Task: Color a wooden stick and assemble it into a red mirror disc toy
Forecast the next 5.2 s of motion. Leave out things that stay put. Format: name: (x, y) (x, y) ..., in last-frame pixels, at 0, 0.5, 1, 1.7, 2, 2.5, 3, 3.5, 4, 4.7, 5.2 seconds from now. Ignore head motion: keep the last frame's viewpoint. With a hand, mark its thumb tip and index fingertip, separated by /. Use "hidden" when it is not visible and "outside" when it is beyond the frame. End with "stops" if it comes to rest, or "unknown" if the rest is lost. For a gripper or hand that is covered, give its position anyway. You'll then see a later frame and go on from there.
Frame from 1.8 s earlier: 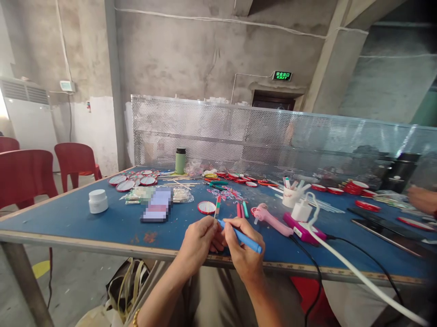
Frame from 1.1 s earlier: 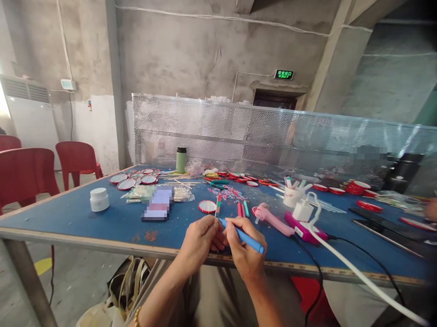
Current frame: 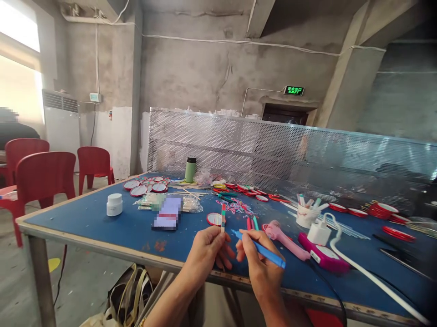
blue marker: (259, 249) (247, 243) (253, 216) (254, 233) (246, 240) stops
right hand: (243, 235)/(239, 237) (233, 230)/(229, 227) (239, 208)/(237, 208) (238, 223)/(234, 227) (234, 229)/(229, 234) stops

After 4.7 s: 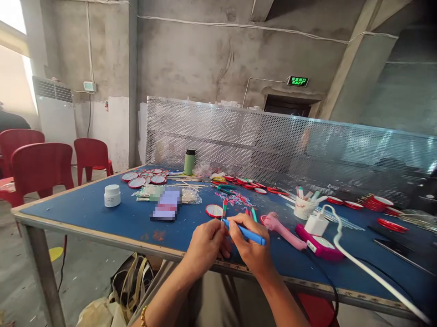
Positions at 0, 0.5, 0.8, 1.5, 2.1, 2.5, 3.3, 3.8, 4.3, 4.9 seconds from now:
blue marker: (244, 232) (245, 232) (244, 232) (245, 232) (244, 232) (244, 232) (263, 228) (246, 233) (245, 236) (246, 236)
left hand: (227, 227)/(227, 239) (228, 227)/(228, 239) (228, 227)/(228, 239) (228, 228)/(228, 239) (228, 226)/(228, 238) (228, 227)/(228, 239) (229, 224)/(227, 234) (233, 226)/(226, 239) (230, 232)/(229, 244) (232, 230)/(231, 247)
right hand: (233, 221)/(228, 227) (234, 220)/(229, 227) (233, 220)/(229, 227) (233, 221)/(228, 226) (232, 221)/(228, 227) (232, 222)/(227, 229) (252, 213)/(244, 209) (230, 222)/(225, 228) (226, 226)/(226, 233) (229, 226)/(228, 231)

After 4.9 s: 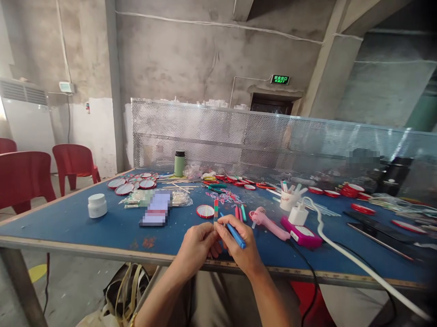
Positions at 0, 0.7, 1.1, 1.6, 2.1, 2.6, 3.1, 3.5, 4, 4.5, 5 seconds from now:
blue marker: (234, 233) (251, 232) (255, 238) (246, 234) (241, 242) (237, 241) stops
left hand: (221, 229)/(221, 245) (219, 229)/(219, 236) (219, 230)/(219, 238) (219, 228)/(220, 237) (220, 228)/(219, 242) stops
right hand: (218, 225)/(217, 230) (237, 221)/(232, 211) (240, 223)/(230, 219) (234, 221)/(230, 219) (227, 230)/(222, 231) (223, 229)/(218, 231) stops

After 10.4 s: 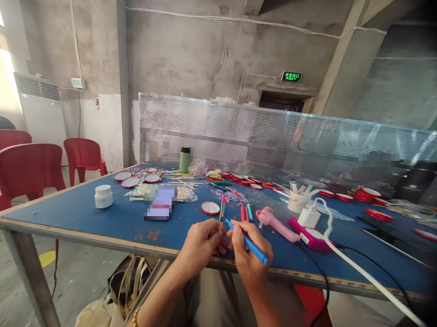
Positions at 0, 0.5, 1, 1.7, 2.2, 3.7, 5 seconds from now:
blue marker: (247, 242) (245, 243) (251, 244) (255, 247) (254, 247) (250, 247) (255, 194)
left hand: (224, 233)/(225, 241) (225, 232)/(225, 240) (225, 232)/(226, 240) (223, 230)/(225, 237) (222, 231)/(225, 235) (221, 229)/(221, 233) (221, 224)/(213, 226)
right hand: (237, 226)/(231, 225) (235, 228)/(228, 228) (235, 228)/(228, 230) (237, 229)/(231, 230) (238, 228)/(231, 228) (239, 228)/(232, 228) (250, 193)/(245, 184)

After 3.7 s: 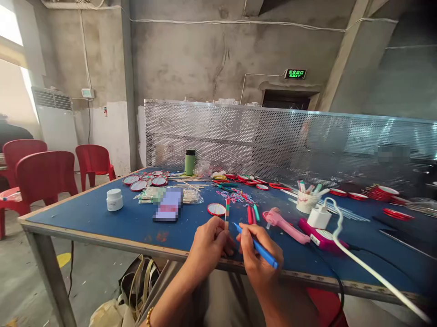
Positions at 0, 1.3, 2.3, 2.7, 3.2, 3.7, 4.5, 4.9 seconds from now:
colored wooden stick: (227, 213) (223, 213) (223, 215) (224, 215) (225, 214) (229, 217) (230, 231) (229, 230)
blue marker: (256, 245) (259, 194) (242, 209) (244, 213) stops
left hand: (228, 231)/(229, 235) (228, 226)/(220, 228) (225, 235)/(222, 231) (225, 236)/(223, 232) (229, 227)/(221, 229) (226, 226)/(219, 230) (205, 211)/(205, 215) (220, 220)/(228, 204)
right hand: (246, 229)/(240, 230) (256, 195)/(251, 185) (236, 202)/(238, 202) unknown

